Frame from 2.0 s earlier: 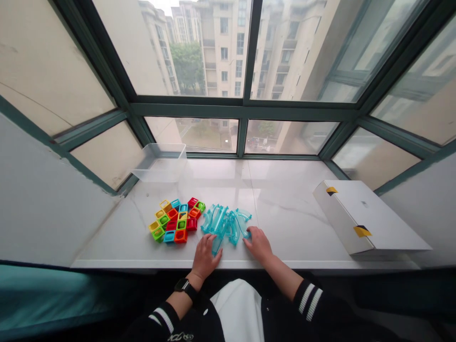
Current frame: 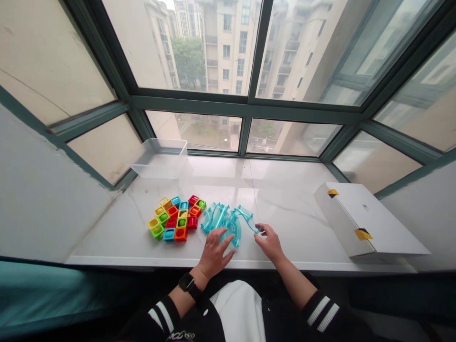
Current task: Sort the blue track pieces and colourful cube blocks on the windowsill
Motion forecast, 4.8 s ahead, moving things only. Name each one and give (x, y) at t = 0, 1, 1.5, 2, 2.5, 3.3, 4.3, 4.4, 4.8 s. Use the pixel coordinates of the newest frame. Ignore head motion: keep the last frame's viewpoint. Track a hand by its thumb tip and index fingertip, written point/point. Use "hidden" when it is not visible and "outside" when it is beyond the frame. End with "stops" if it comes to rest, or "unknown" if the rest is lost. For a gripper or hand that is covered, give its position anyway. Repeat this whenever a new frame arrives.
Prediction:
wavy blue track piece: (249, 221) (262, 215) (286, 217) (300, 214) (296, 212) stops
left hand: (231, 250)/(234, 237) (236, 244)/(239, 231) (213, 247)/(214, 237) (205, 245)/(202, 240) (205, 246)/(202, 240) (205, 245)/(203, 240) (211, 247)/(207, 239) (212, 248)/(209, 240) (214, 252)/(211, 243)
right hand: (256, 235)/(255, 227) (270, 233)/(269, 227) (290, 232)/(290, 226) (302, 226)/(304, 221) (296, 225)/(299, 219) (296, 224)/(298, 219) (290, 232)/(290, 227) (280, 233)/(278, 230) (243, 242)/(239, 232)

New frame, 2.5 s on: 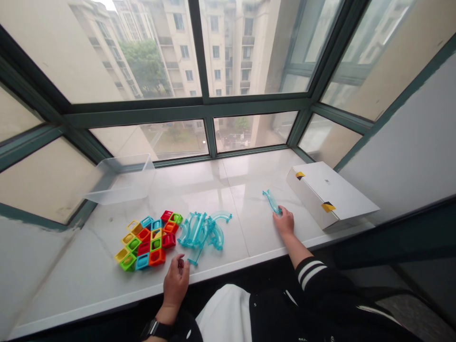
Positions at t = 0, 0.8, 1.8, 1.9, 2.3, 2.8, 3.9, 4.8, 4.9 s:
curved blue track piece: hidden hidden (218, 236) (218, 236) (218, 236) (216, 234) (214, 243) (230, 235) (229, 235)
left hand: (186, 262)/(183, 256) (186, 262)/(184, 256) (193, 262)/(189, 254) (194, 262)/(190, 254) (198, 265)/(194, 257) (198, 265)/(194, 258) (210, 250)/(206, 245) (214, 252)/(210, 241) (214, 252)/(209, 240)
right hand: (275, 213)/(277, 207) (274, 213)/(276, 207) (269, 222)/(269, 218) (260, 226)/(258, 223) (225, 246)/(220, 237) (220, 247)/(217, 245) (217, 254)/(217, 252) (234, 245)/(233, 243) (232, 245)/(232, 244)

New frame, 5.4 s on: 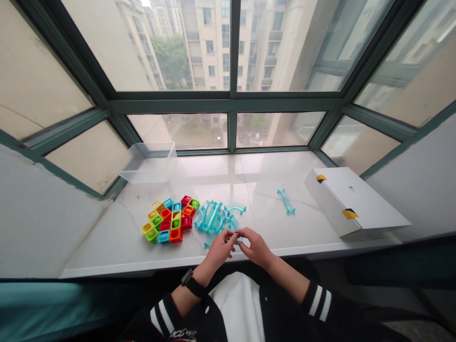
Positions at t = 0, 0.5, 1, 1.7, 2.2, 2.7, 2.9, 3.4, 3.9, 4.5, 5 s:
curved blue track piece: (237, 235) (238, 225) (268, 205) (270, 199) stops
left hand: (238, 235)/(235, 238) (237, 234)/(234, 234) (223, 236)/(224, 233) (214, 245)/(211, 239) (214, 245)/(212, 242) (213, 244)/(212, 242) (212, 244)/(212, 243) (215, 247)/(212, 244) (210, 229)/(207, 226) (208, 221)/(205, 224) (202, 219)/(202, 222)
right hand: (240, 242)/(234, 235) (243, 238)/(238, 237) (272, 220)/(270, 219) (272, 211)/(269, 209) (272, 213)/(269, 209) (273, 213)/(269, 210) (272, 213)/(270, 208) (258, 230)/(254, 225) (246, 236)/(241, 231) (248, 237)/(242, 236) (250, 231)/(246, 231)

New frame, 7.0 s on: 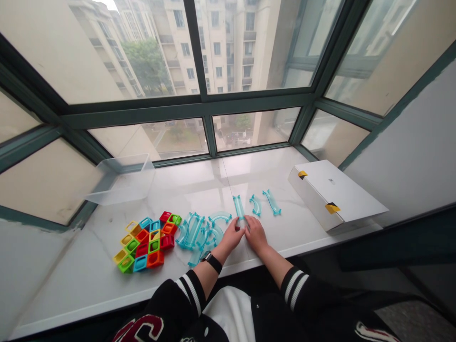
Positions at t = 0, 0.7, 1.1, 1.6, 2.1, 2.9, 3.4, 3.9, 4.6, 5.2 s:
left hand: (246, 229)/(239, 217) (246, 230)/(239, 218) (245, 230)/(237, 217) (244, 231)/(236, 218) (245, 231)/(237, 217) (188, 254)/(187, 238) (180, 263)/(179, 250) (181, 261)/(178, 252) (195, 266)/(194, 256) (202, 274)/(205, 257)
right hand: (248, 227)/(243, 216) (248, 227)/(243, 216) (248, 227)/(242, 216) (247, 227)/(242, 216) (247, 227)/(242, 216) (257, 224)/(256, 211) (254, 219)/(253, 209) (257, 221)/(255, 212) (222, 263)/(212, 254) (220, 265)/(213, 261)

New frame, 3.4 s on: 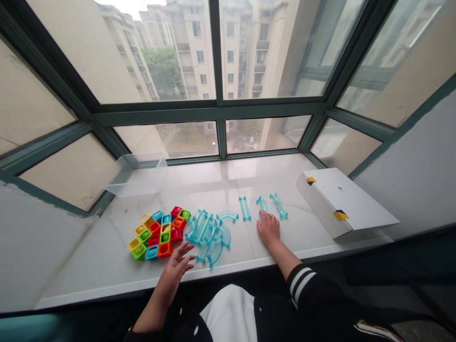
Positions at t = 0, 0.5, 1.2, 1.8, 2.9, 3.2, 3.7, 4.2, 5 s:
curved blue track piece: (218, 252) (218, 252) (218, 252) (218, 259) (223, 235) (224, 234) (231, 228) (259, 213) (263, 207)
left hand: (190, 254)/(188, 243) (191, 253)/(187, 245) (203, 258)/(202, 249) (209, 268)/(212, 253) (218, 244)/(218, 243) (219, 244)/(220, 243) (232, 246)/(230, 234) (261, 242)/(259, 222) (269, 226)/(262, 208)
right hand: (260, 221)/(260, 211) (263, 223)/(261, 213) (228, 259)/(219, 249) (226, 261)/(219, 258) (226, 255)/(222, 245) (229, 253)/(224, 249) (237, 245)/(233, 243) (266, 229)/(262, 227) (267, 215)/(264, 213)

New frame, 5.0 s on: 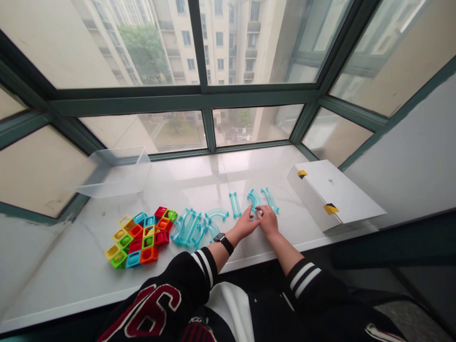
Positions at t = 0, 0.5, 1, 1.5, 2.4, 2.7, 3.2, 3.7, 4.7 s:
left hand: (260, 223)/(253, 204) (260, 222)/(253, 204) (259, 222)/(253, 205) (258, 222)/(252, 205) (258, 222)/(252, 206) (258, 224)/(251, 206) (222, 230)/(220, 219) (190, 254)/(188, 253) (193, 264)/(195, 249)
right hand: (258, 211)/(255, 209) (257, 211)/(254, 209) (257, 211)/(254, 208) (259, 212)/(257, 204) (258, 212)/(256, 205) (258, 214)/(258, 204) (258, 213)/(260, 203) (263, 218)/(265, 212) (233, 245)/(228, 242)

